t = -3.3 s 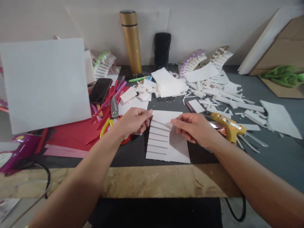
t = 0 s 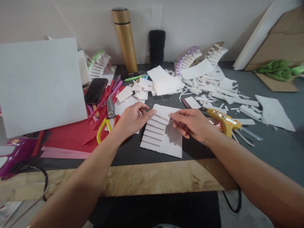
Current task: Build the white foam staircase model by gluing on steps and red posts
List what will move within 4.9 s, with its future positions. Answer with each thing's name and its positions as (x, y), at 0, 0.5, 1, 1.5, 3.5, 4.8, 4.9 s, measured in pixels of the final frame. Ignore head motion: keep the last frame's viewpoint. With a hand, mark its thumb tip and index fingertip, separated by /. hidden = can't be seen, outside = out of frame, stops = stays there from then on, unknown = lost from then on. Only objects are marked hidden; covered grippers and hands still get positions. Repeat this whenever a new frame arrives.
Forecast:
white foam staircase model on base: (161, 130) (165, 130) (167, 133) (162, 136) (163, 117) (162, 123) (162, 123)
left hand: (157, 112)/(149, 112) (167, 133)/(153, 105) (159, 134)/(160, 98) (159, 135)/(167, 96) (133, 100)/(135, 88) unknown
right hand: (169, 114)/(173, 121) (180, 106)/(178, 109) (202, 86)/(198, 94) (180, 110)/(176, 117) (180, 116)/(183, 116) (182, 122)/(172, 111) (184, 120)/(176, 108)

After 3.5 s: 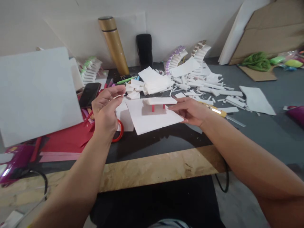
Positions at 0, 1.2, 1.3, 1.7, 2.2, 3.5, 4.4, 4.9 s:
white foam staircase model on base: (154, 113) (155, 122) stops
scissors with red and yellow handles: (116, 129) (116, 129) (116, 129) (116, 129) (116, 129) (96, 135) (188, 116) (173, 84)
long red paper strip: hidden hidden hidden hidden hidden (90, 115) (142, 119) (156, 111)
right hand: (168, 110)/(171, 110) (173, 116)/(164, 107) (174, 115)/(167, 104) (176, 109)/(169, 100) (173, 108)/(168, 100) (171, 130)/(164, 121) (184, 138)/(181, 113) (159, 100)/(169, 79)

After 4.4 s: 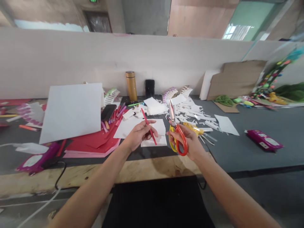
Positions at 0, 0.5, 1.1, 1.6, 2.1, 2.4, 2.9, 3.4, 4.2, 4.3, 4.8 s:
scissors with red and yellow handles: (175, 127) (167, 110) (168, 110) (169, 110) (169, 110) (167, 112) (180, 102) (184, 122) (169, 123) stops
long red paper strip: (149, 127) (157, 123) (159, 130) (158, 131) (156, 126) (154, 124) (148, 123) (156, 142) (163, 126) (157, 117) (165, 119)
left hand: (154, 126)/(154, 125) (160, 123)/(161, 130) (163, 129)/(158, 131) (163, 131)/(158, 132) (159, 124)/(157, 127) (155, 121)/(157, 122) (151, 124)/(149, 130) (156, 142)/(154, 149) (160, 122)/(161, 129) (162, 121)/(164, 125) (168, 127)/(165, 129)
right hand: (171, 136)/(171, 125) (159, 117)/(165, 107) (161, 117)/(166, 108) (163, 116)/(167, 109) (164, 113)/(165, 109) (162, 114)/(162, 111) (177, 101)/(172, 101) (184, 123)/(178, 123) (166, 132)/(168, 121) stops

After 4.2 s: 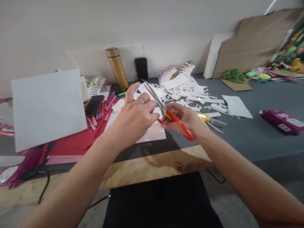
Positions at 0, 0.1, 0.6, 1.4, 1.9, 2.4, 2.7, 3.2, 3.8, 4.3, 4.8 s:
scissors with red and yellow handles: (166, 112) (165, 111) (165, 112) (177, 104) (176, 104) (176, 104) (176, 104) (169, 102) (160, 103) (159, 105) (162, 112)
long red paper strip: (157, 118) (147, 106) (159, 108) (157, 116) (158, 117) (157, 117) (149, 111) (139, 106) (136, 107) (138, 120) (137, 115)
left hand: (152, 113)/(154, 122) (154, 111)/(159, 117) (164, 119)/(161, 120) (160, 125)/(158, 127) (161, 127)/(156, 130) (159, 127)/(156, 132) (158, 123)/(156, 125) (151, 114)/(149, 114) (153, 116)/(151, 115) (154, 120)/(155, 118) (142, 109)/(147, 114)
right hand: (161, 126)/(164, 110) (160, 125)/(163, 110) (160, 128)/(162, 112) (170, 112)/(171, 104) (170, 112)/(171, 105) (170, 112)/(171, 105) (170, 113)/(171, 105) (161, 113)/(164, 103) (153, 116)/(154, 106) (158, 120)/(157, 108) unknown

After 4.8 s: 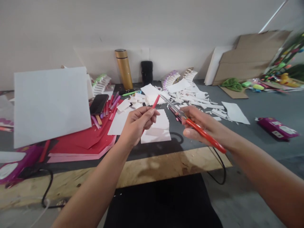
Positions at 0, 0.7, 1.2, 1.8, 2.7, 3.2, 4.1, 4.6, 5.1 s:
scissors with red and yellow handles: (173, 114) (175, 124) (164, 141) (156, 137) (180, 102) (179, 103) (167, 114) stops
long red paper strip: (149, 115) (155, 119) (144, 152) (134, 154) (141, 130) stops
short red paper piece: hidden hidden hidden (127, 127) (120, 117) (116, 112) (149, 109) stops
left hand: (156, 110)/(159, 115) (163, 115)/(163, 122) (155, 136)/(156, 144) (146, 136)/(143, 142) (113, 118)/(111, 118) (119, 116)/(119, 116) (150, 108)/(148, 108) stops

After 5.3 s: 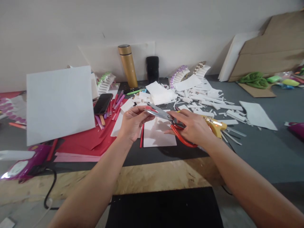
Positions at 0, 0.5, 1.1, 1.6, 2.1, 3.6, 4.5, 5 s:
scissors with red and yellow handles: (171, 119) (171, 119) (171, 120) (171, 120) (171, 121) (187, 122) (180, 137) (180, 137)
short red paper piece: (150, 110) (149, 109) (148, 109) (147, 110) (148, 109) (150, 112) (161, 118) (169, 126)
left hand: (153, 110)/(150, 109) (152, 112)/(149, 111) (152, 112)/(149, 111) (152, 112)/(148, 112) (152, 113)/(148, 112) (153, 115)/(153, 107) (158, 120)/(155, 119) (170, 131)/(168, 130)
right hand: (166, 130)/(168, 113) (166, 129)/(167, 113) (165, 130)/(168, 114) (165, 129)/(168, 115) (166, 127)/(170, 116) (188, 122)/(191, 124) (169, 123)/(170, 118) (168, 127)/(171, 127)

